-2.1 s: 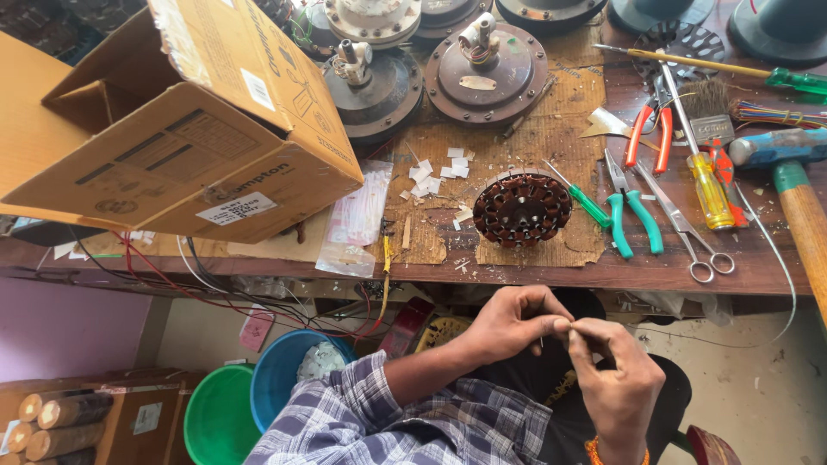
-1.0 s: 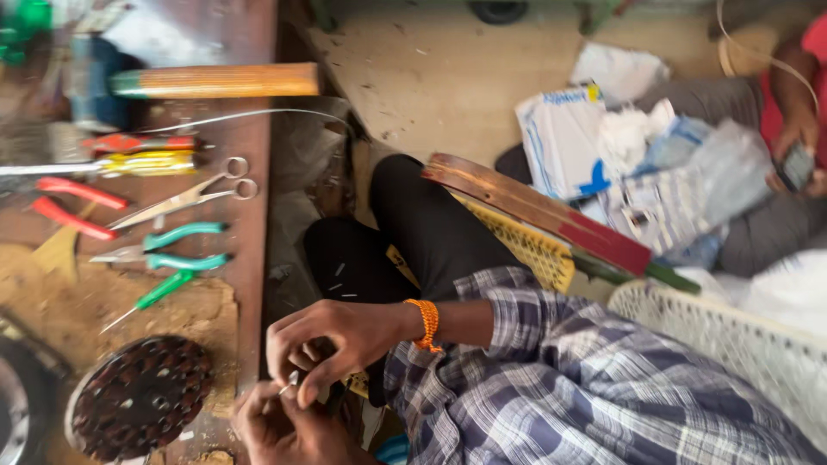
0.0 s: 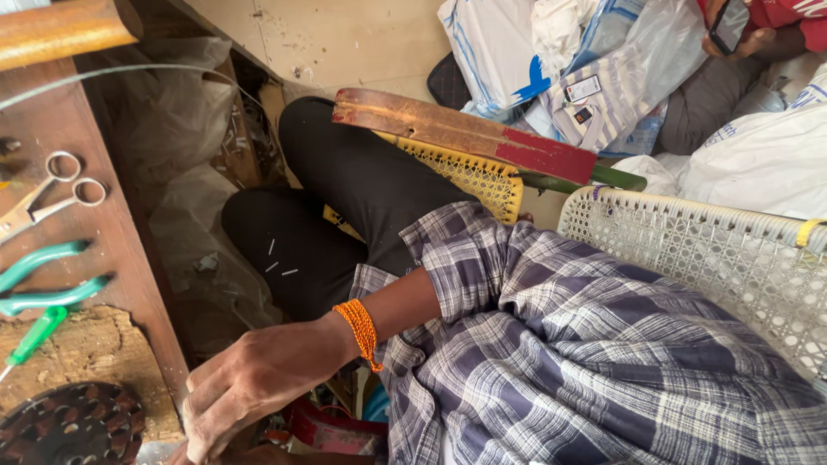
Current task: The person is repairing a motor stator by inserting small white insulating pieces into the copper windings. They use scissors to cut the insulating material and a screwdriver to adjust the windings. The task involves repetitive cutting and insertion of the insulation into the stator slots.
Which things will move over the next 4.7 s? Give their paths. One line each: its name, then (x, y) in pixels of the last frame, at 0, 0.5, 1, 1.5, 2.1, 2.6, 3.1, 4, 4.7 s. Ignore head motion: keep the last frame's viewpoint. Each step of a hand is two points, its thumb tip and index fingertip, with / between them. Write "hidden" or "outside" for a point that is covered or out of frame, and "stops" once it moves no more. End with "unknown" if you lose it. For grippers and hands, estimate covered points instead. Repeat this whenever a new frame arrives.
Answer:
round motor stator with copper windings: (71, 428) (71, 428) (71, 428) (71, 428) (71, 428) (71, 428) (80, 365) (91, 415) (100, 404)
small white insulation piece: (216, 406) (236, 381) (256, 356) (236, 347) (267, 345) (266, 327) (214, 278) (95, 379) (113, 363)
left hand: (208, 438)/(205, 445) (254, 418)/(254, 417) (257, 356)/(256, 356) (241, 362)/(231, 375) (274, 382)/(239, 381) (267, 357)/(244, 368) (67, 355)/(10, 377) (116, 384)/(26, 407) (122, 386)/(67, 380)
right hand: (230, 449)/(201, 463) (266, 415)/(240, 425) (250, 357)/(238, 356) (238, 328)/(234, 325) (267, 318)/(265, 313) (271, 302)/(274, 291) (213, 284)/(203, 265) (84, 369)/(74, 383) (113, 356)/(98, 366)

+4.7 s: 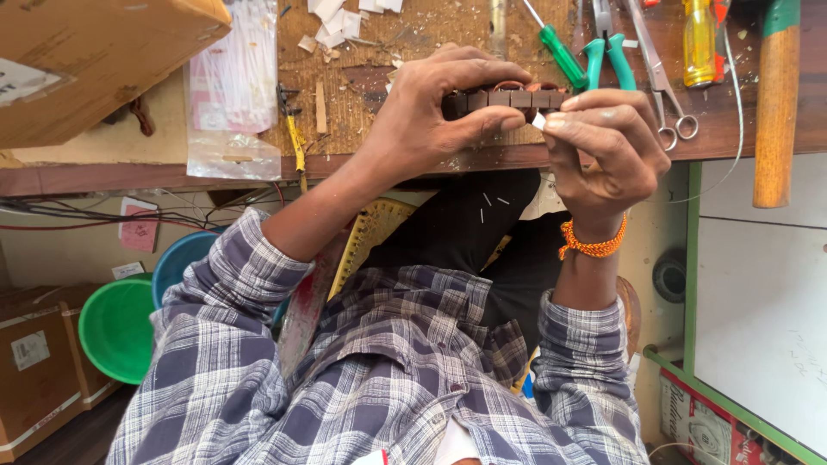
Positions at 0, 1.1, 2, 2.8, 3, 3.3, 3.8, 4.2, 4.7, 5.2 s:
round motor stator with copper windings: (507, 102) (543, 91) (518, 130) (506, 139) (505, 140) (504, 139) (499, 143) (495, 128) (481, 96) (463, 81)
small white insulation piece: (539, 121) (550, 102) (523, 143) hidden hidden hidden hidden hidden hidden hidden
left hand: (517, 124)/(524, 70) (527, 114)/(540, 71) (520, 157)/(518, 94) (510, 161)/(486, 122) (509, 167)/(482, 128) (507, 170)/(484, 130) (500, 178)/(481, 138) (492, 162)/(485, 99) (471, 117)/(470, 69) (441, 81)/(449, 56)
right hand: (536, 116)/(554, 120) (553, 116)/(559, 101) (514, 152)/(546, 104) (505, 156)/(528, 122) (502, 162)/(524, 128) (516, 171)/(549, 113) (516, 175)/(534, 126) (504, 141)/(533, 103) (478, 138)/(530, 95) (471, 103)/(506, 74)

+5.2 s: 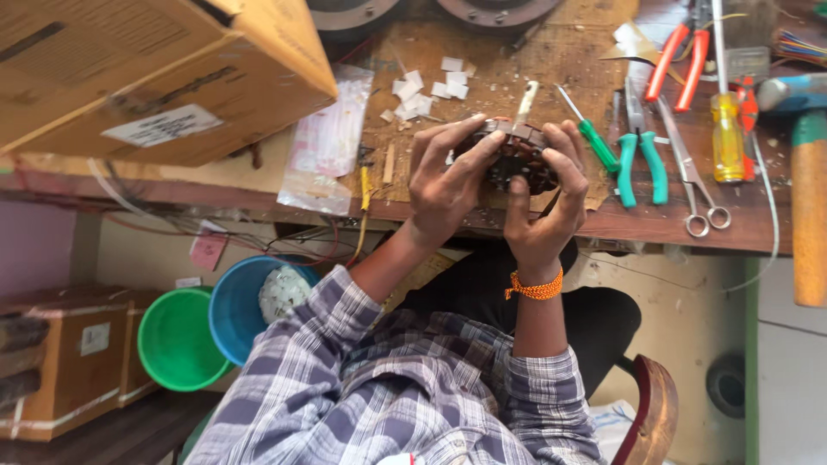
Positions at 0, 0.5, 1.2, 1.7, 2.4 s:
round motor stator with copper windings: (509, 155) (516, 166) (518, 156) (534, 167) (523, 169)
left hand: (491, 154)/(499, 135) (502, 168)/(509, 158) (527, 165)/(544, 121) (535, 181)/(558, 140) (522, 174)/(533, 140)
right hand: (515, 174)/(547, 154) (512, 175)/(549, 154) (524, 173)/(546, 155) (553, 192)/(556, 177) (539, 169)/(550, 176)

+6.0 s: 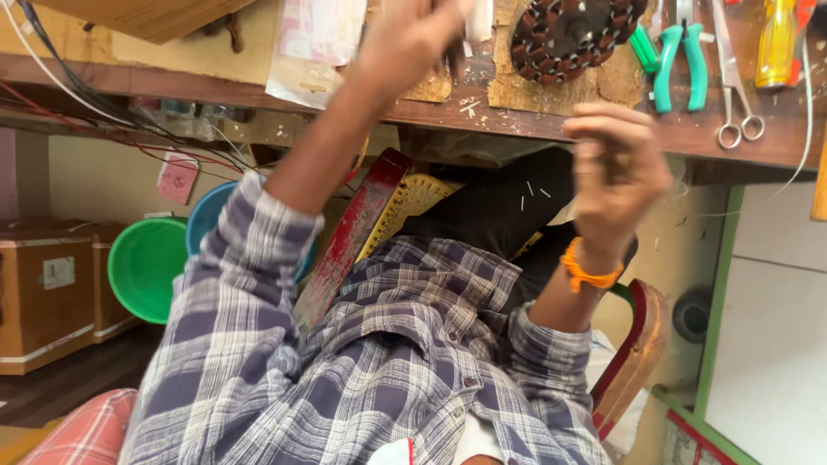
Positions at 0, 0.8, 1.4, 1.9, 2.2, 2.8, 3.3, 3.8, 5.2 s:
steel scissors: (730, 74) (730, 74) (730, 74) (685, 178) (664, 227) (513, 262) (518, 253) (517, 258) (567, 252)
small white insulation piece: hidden (505, 175) (503, 191) (510, 192) (528, 206) (524, 216) (524, 215) (517, 209) (508, 254)
right hand: (589, 129)/(588, 123) (509, 178)/(518, 178) (681, 154)/(693, 163) (672, 208)/(698, 189) (634, 239)/(654, 227) (473, 345)/(457, 296) (482, 334)/(466, 295) (479, 329)/(473, 313) (497, 254)/(514, 244)

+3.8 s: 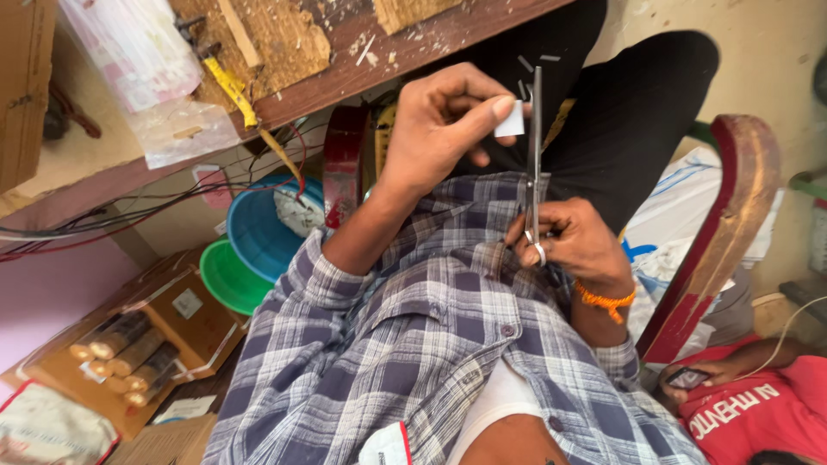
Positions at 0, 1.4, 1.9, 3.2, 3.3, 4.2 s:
steel scissors: (535, 171) (604, 127) (606, 101) (506, 164) (511, 172) (799, 126)
small white insulation piece: (509, 119) (531, 153) (534, 141) (490, 109) (484, 102) hidden
left hand: (503, 100)/(508, 102) (526, 156)/(523, 152) (525, 151)/(535, 129) (484, 93)/(486, 98) (481, 88)/(486, 88) (504, 130)/(499, 123)
right hand: (521, 257)/(513, 236) (519, 158)/(538, 134) (519, 143)/(535, 120) (499, 248)/(489, 226) (501, 241)/(494, 223) (718, 134)/(725, 118)

